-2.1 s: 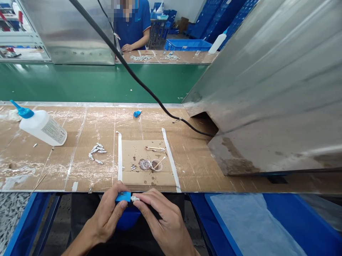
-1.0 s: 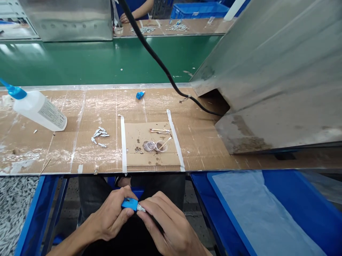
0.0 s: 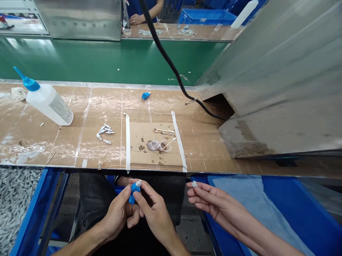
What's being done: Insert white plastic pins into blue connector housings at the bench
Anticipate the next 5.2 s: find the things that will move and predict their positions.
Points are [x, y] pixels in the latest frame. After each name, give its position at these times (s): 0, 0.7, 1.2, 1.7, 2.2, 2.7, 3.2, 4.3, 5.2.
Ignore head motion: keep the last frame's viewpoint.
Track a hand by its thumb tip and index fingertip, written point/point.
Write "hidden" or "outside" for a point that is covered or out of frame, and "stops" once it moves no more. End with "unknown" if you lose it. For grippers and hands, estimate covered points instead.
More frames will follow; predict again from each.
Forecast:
blue connector housing: [134, 192] [135, 187] [138, 181] stops
white plastic pin: [138, 183] [136, 174] stops
left hand: [132, 183]/[142, 194] [134, 177]/[138, 183] [135, 177]/[140, 185] [133, 179]/[139, 186] [133, 178]/[141, 184] [133, 175]/[140, 187] [135, 174]/[141, 185] [133, 172]/[140, 185] [134, 170]/[141, 184]
right hand: [135, 190]/[131, 180] [175, 176]/[171, 184] [154, 177]/[156, 187] [131, 182]/[135, 188] [132, 179]/[136, 186] [131, 181]/[129, 177] [126, 187]/[132, 178] [126, 186]/[132, 184] [127, 185]/[135, 184]

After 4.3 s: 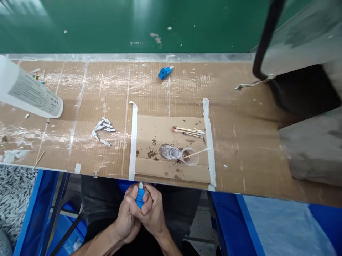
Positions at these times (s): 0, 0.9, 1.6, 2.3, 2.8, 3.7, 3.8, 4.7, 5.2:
blue connector housing: [140, 198] [141, 197] [139, 214] [137, 194] [145, 196] [160, 199] [163, 200] [167, 201] [167, 202]
white plastic pin: [141, 186] [141, 185] [140, 197] [138, 185] [143, 184] [158, 187] [161, 187] [163, 190] [163, 192]
left hand: [135, 185]/[144, 202] [136, 184]/[145, 201] [138, 202]/[147, 220] [142, 199]/[138, 199] [140, 190]/[147, 186] [159, 191]/[169, 190] [158, 191]/[169, 189] [161, 189]/[169, 185] [161, 187]/[167, 184]
right hand: [126, 199]/[134, 196] [127, 198]/[137, 196] [124, 216]/[130, 196] [133, 200]/[132, 188] [139, 194]/[137, 199] unknown

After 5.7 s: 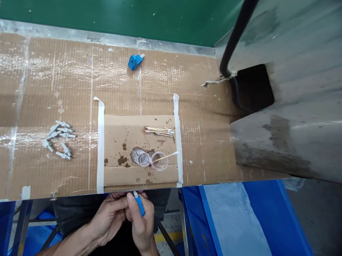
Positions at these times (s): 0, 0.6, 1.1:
blue connector housing: [140, 206] [139, 207] outside
white plastic pin: [136, 194] [134, 195] [109, 244]
left hand: [133, 196]/[137, 187] [132, 202]/[139, 196] [113, 245]/[126, 246]
right hand: [130, 194]/[133, 217] [126, 202]/[132, 215] [112, 249]/[115, 244]

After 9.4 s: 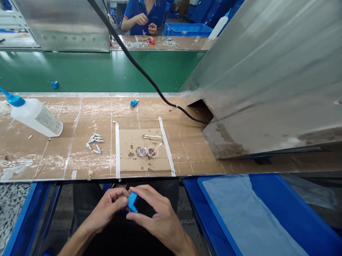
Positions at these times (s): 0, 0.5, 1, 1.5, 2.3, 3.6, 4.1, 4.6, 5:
blue connector housing: [132, 202] [126, 191] [128, 185] [125, 189] [99, 196] [103, 189] [95, 188] [95, 192] [106, 184]
white plastic pin: hidden hidden hidden hidden [92, 155] [116, 188] [118, 189] [129, 183] [131, 184]
left hand: [128, 199]/[132, 203] [129, 196]/[131, 187] [130, 191]/[131, 180] [123, 185]/[129, 180] [98, 192]/[107, 184] [96, 187]/[109, 183] [93, 185]/[103, 182] [90, 185]/[103, 175] [107, 184]/[111, 177]
right hand: [129, 216]/[129, 189] [152, 175]/[149, 171] [156, 148]/[155, 147] [160, 146]/[159, 142] [95, 156]/[91, 155] [117, 192]/[115, 186] [120, 193]/[119, 189] [129, 184]/[129, 181] [135, 186]/[132, 180]

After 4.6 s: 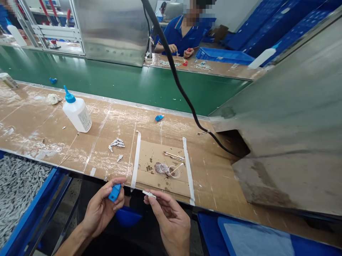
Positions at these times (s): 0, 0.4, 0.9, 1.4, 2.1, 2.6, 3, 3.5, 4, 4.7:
blue connector housing: [115, 192] [125, 188] [132, 189] [131, 186] [136, 182] [137, 181] [140, 183] [140, 185] [137, 188] [134, 191]
white plastic pin: [149, 194] [151, 197] [169, 170] [168, 167] [165, 168] [171, 169] [153, 191] [151, 192] [150, 191] [148, 197]
left hand: [111, 184]/[124, 178] [127, 188]/[130, 183] [131, 182]/[137, 183] [129, 178]/[137, 183] [136, 175]/[141, 178] [135, 174]/[141, 177] [139, 176]/[143, 178] [139, 179]/[143, 180] [140, 189]/[143, 180] [132, 189]/[137, 183]
right hand: [150, 196]/[149, 192] [154, 199]/[153, 193] [172, 169]/[167, 165] [171, 168]/[167, 164] [170, 170]/[167, 166] [175, 170]/[171, 166] [160, 195]/[156, 191] [157, 196]/[153, 192] [152, 196]/[149, 190] [153, 203]/[152, 198]

